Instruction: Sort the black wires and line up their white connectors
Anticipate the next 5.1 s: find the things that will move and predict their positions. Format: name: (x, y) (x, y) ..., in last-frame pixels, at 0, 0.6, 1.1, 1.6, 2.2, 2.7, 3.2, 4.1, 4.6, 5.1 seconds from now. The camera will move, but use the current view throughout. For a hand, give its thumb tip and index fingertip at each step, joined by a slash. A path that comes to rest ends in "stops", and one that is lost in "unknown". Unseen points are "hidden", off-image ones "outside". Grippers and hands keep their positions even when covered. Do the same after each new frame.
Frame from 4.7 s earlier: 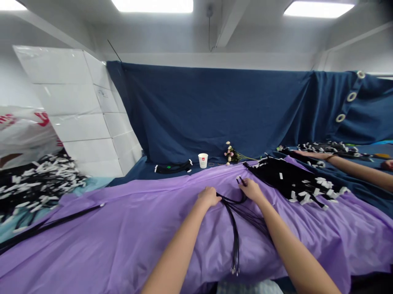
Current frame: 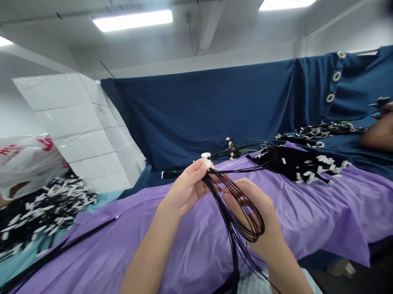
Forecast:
black wire bundle with white connectors: (227, 200) (229, 201) (228, 198) (217, 185) (196, 167) (205, 172) (206, 181) (198, 210) (195, 238) (196, 230)
left hand: (211, 164)/(210, 172) (221, 173)/(222, 179) (220, 169)/(220, 176) (197, 155)/(201, 158) (175, 149)/(178, 154) (187, 153)/(190, 157) (182, 160)/(186, 163) (190, 200)/(190, 202) (181, 215)/(184, 221) (188, 212)/(189, 215)
right hand: (228, 202)/(223, 196) (222, 194)/(218, 200) (221, 189)/(219, 188) (240, 188)/(239, 196) unknown

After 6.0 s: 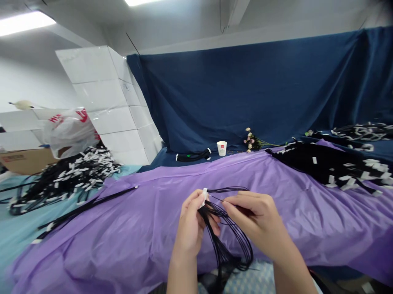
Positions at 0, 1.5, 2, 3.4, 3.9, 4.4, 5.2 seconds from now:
black wire bundle with white connectors: (220, 219) (227, 224) (227, 224) (220, 205) (221, 208) stops
left hand: (206, 194)/(209, 202) (214, 198)/(217, 207) (217, 197)/(219, 205) (203, 185)/(207, 188) stops
right hand: (227, 204)/(223, 218) (226, 202)/(228, 220) (222, 202)/(233, 224) (214, 204)/(213, 208) (217, 200)/(218, 209) (221, 210)/(219, 203) (259, 182)/(256, 181)

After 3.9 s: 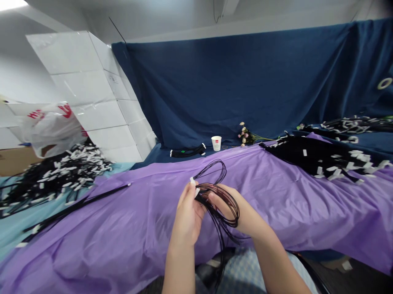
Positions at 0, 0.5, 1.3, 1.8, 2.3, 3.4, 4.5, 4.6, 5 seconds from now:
black wire bundle with white connectors: (214, 203) (214, 204) (215, 204) (216, 204) (219, 204) stops
left hand: (197, 181)/(198, 184) (196, 182)/(196, 184) (196, 182)/(196, 184) (199, 182)/(198, 185) (202, 183)/(201, 186) (205, 185)/(205, 188) (206, 184)/(206, 189) stops
right hand: (209, 195)/(211, 203) (213, 204)/(212, 197) (251, 175)/(249, 174) (263, 164)/(254, 162) (255, 176)/(257, 176) (226, 196)/(232, 206) (228, 198)/(233, 209) stops

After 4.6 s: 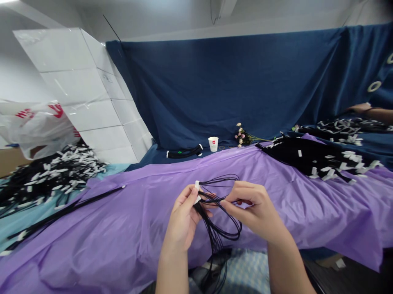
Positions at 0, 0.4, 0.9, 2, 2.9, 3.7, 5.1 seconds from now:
left hand: (202, 186)/(202, 192) (203, 188)/(203, 192) (203, 188)/(203, 193) (206, 191)/(209, 198) (184, 190)/(189, 191) (189, 188)/(192, 189) (198, 190)/(199, 192)
right hand: (224, 201)/(228, 212) (225, 200)/(228, 211) (229, 195)/(223, 198) (220, 195)/(212, 195) (213, 206)/(212, 208) (215, 204)/(214, 206) (228, 198)/(227, 202)

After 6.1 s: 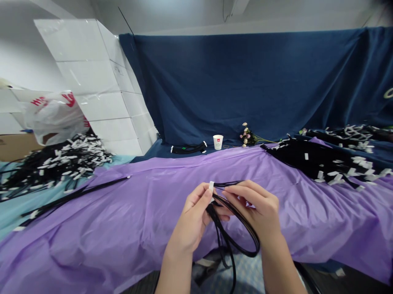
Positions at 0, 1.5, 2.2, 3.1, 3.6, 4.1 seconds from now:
black wire bundle with white connectors: (226, 214) (221, 204) (220, 203) (220, 203) (221, 206) (222, 207)
left hand: (215, 189)/(217, 192) (203, 181)/(207, 185) (203, 181)/(203, 185) (202, 180)/(203, 185) (204, 183)/(207, 189) (207, 186)/(210, 191)
right hand: (228, 193)/(224, 195) (213, 202)/(208, 200) (231, 190)/(229, 195) (311, 173)/(299, 173) (230, 194)/(229, 199) (228, 194)/(227, 200)

